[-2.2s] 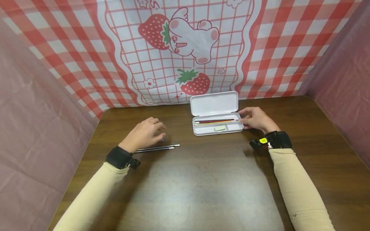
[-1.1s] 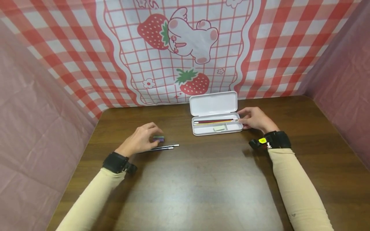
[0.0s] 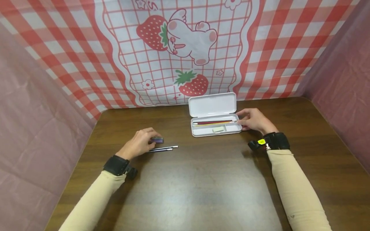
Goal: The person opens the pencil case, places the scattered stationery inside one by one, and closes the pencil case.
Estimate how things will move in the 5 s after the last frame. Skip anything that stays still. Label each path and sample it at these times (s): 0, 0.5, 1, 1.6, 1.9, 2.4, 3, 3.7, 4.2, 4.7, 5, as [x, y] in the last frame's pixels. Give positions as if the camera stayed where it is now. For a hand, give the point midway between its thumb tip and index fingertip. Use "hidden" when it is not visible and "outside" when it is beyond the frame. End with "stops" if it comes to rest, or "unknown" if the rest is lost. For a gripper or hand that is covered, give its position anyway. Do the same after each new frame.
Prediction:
purple eraser: [158, 141] [158, 140] [156, 137] [154, 129] [156, 124] [161, 124] [173, 124] [186, 122] [198, 121] [202, 120] [203, 127]
left hand: [162, 140] [162, 141] [161, 136] [160, 129] [160, 125] [165, 124] [177, 124] [191, 122] [202, 120] [207, 120] [207, 126]

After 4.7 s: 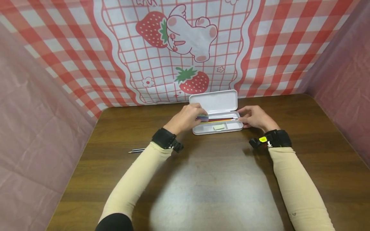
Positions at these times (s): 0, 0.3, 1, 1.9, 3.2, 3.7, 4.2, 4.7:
purple eraser: [203, 118] [204, 124] [203, 128] stops
left hand: [207, 118] [208, 124] [207, 128] [206, 129] [201, 121] [191, 126] [183, 130] [177, 133]

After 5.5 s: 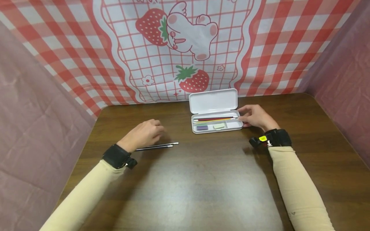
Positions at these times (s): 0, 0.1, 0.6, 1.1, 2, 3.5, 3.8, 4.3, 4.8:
left hand: [166, 134] [164, 134] [155, 137] [154, 141] [152, 143] [151, 148] [152, 148] stops

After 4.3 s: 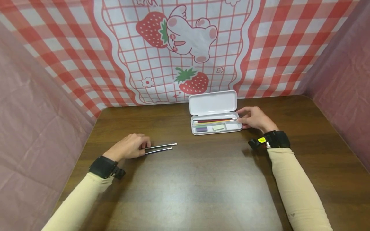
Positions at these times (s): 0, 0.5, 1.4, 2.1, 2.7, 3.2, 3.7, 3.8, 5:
black pencil with white tip: [154, 147] [156, 146] [155, 136] [154, 131] [158, 129] [165, 128] [173, 126] [176, 126] [195, 119]
left hand: [151, 149] [153, 147] [151, 138] [149, 133] [154, 132] [160, 132] [169, 129] [172, 129] [190, 121]

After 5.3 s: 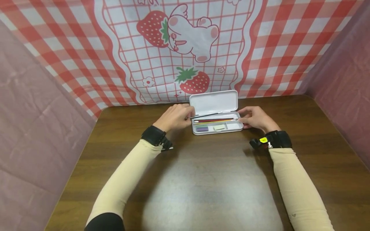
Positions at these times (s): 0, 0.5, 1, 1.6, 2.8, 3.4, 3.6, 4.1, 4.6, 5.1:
black pencil with white tip: [201, 116] [209, 108] [213, 112] [216, 118] stops
left hand: [194, 117] [203, 109] [207, 113] [212, 118] [213, 118] [213, 115] [213, 114] [212, 111] [209, 113] [207, 112]

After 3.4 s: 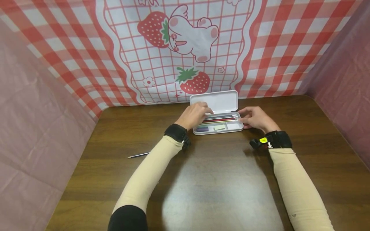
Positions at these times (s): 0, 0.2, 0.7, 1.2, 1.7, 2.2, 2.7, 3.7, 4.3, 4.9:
dark blue pencil with white tip: [143, 154] [143, 154] [143, 154] [143, 154] [143, 154] [143, 154] [143, 154] [143, 154] [143, 154] [154, 151]
left hand: [213, 115] [213, 114] [212, 111] [209, 113] [208, 112] [200, 118] [188, 125] [165, 137] [157, 144] [159, 150]

